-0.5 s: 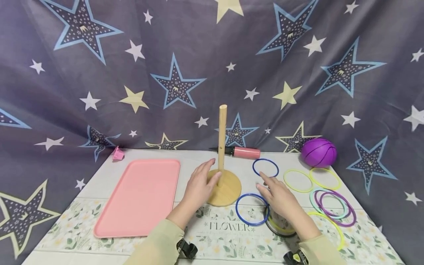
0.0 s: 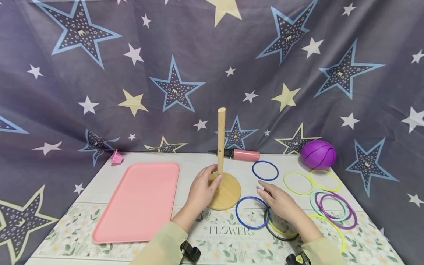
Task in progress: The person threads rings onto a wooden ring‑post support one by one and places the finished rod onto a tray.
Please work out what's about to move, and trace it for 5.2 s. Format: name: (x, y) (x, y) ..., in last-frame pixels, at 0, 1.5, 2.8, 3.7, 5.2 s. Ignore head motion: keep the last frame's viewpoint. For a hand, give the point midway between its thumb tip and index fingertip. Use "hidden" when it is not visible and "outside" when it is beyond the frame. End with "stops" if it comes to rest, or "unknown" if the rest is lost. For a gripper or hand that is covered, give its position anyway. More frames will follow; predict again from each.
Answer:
blue plastic ring: (252, 213) (256, 214) (260, 196) (257, 176) (240, 122)
left hand: (216, 170) (216, 177) (215, 179) (201, 189) (199, 194)
right hand: (253, 185) (254, 200) (262, 181) (262, 163) (248, 112)

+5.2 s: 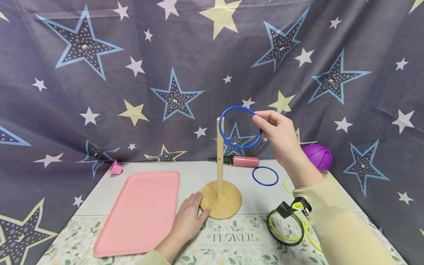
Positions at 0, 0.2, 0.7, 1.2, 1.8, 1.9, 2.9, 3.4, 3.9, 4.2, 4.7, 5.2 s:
blue plastic ring: (240, 127) (237, 124) (228, 127) (225, 137) (223, 151) (223, 154) (222, 181) (221, 190) (221, 194) (221, 195) stops
right hand: (248, 117) (244, 114) (236, 117) (232, 128) (231, 142) (230, 145) (227, 170) (225, 178) (224, 182) (224, 183) stops

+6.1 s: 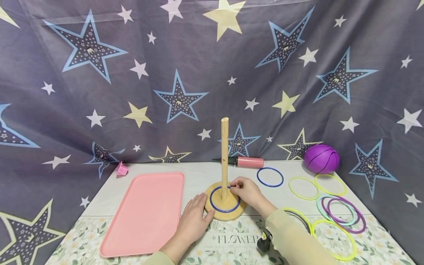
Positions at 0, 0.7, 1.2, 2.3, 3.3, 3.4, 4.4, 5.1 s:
blue plastic ring: (270, 177) (270, 177) (270, 177) (270, 178) (265, 187) (265, 188) (265, 191) (258, 182)
right hand: (227, 187) (237, 179) (254, 173) (271, 175) (271, 183) (270, 184) (271, 185) (264, 172)

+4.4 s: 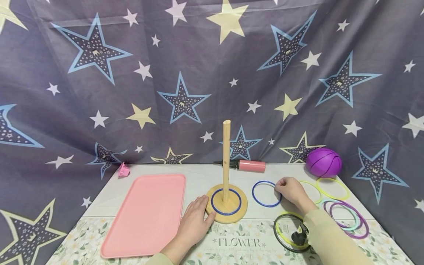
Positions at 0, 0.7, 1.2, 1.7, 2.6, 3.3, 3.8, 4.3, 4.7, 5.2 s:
blue plastic ring: (267, 194) (260, 185) (254, 174) (255, 159) (244, 136) (230, 135) (229, 142) (230, 151) (230, 158) (231, 166)
right hand: (272, 187) (265, 175) (262, 166) (266, 153) (258, 130) (243, 130) (241, 138) (241, 146) (240, 153) (240, 159)

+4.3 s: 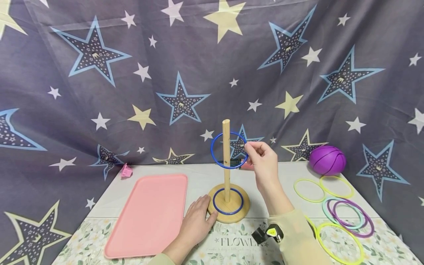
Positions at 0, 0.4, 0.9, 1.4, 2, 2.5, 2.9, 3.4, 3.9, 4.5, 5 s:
blue plastic ring: (230, 150) (231, 157) (231, 166) (231, 172) (231, 182) (230, 189) (230, 193) (229, 197) stops
right hand: (241, 145) (241, 152) (241, 159) (239, 164) (238, 173) (236, 179) (235, 183) (233, 186) (234, 187) (233, 189) (232, 191)

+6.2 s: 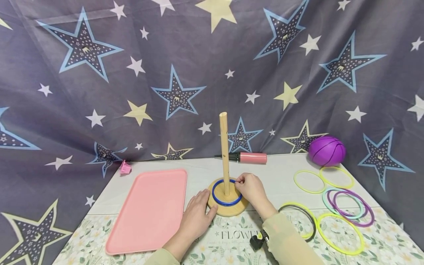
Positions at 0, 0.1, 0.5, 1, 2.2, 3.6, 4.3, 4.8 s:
right hand: (234, 184) (234, 183) (232, 183) (235, 182) (265, 185) (290, 206) (291, 208) (290, 201)

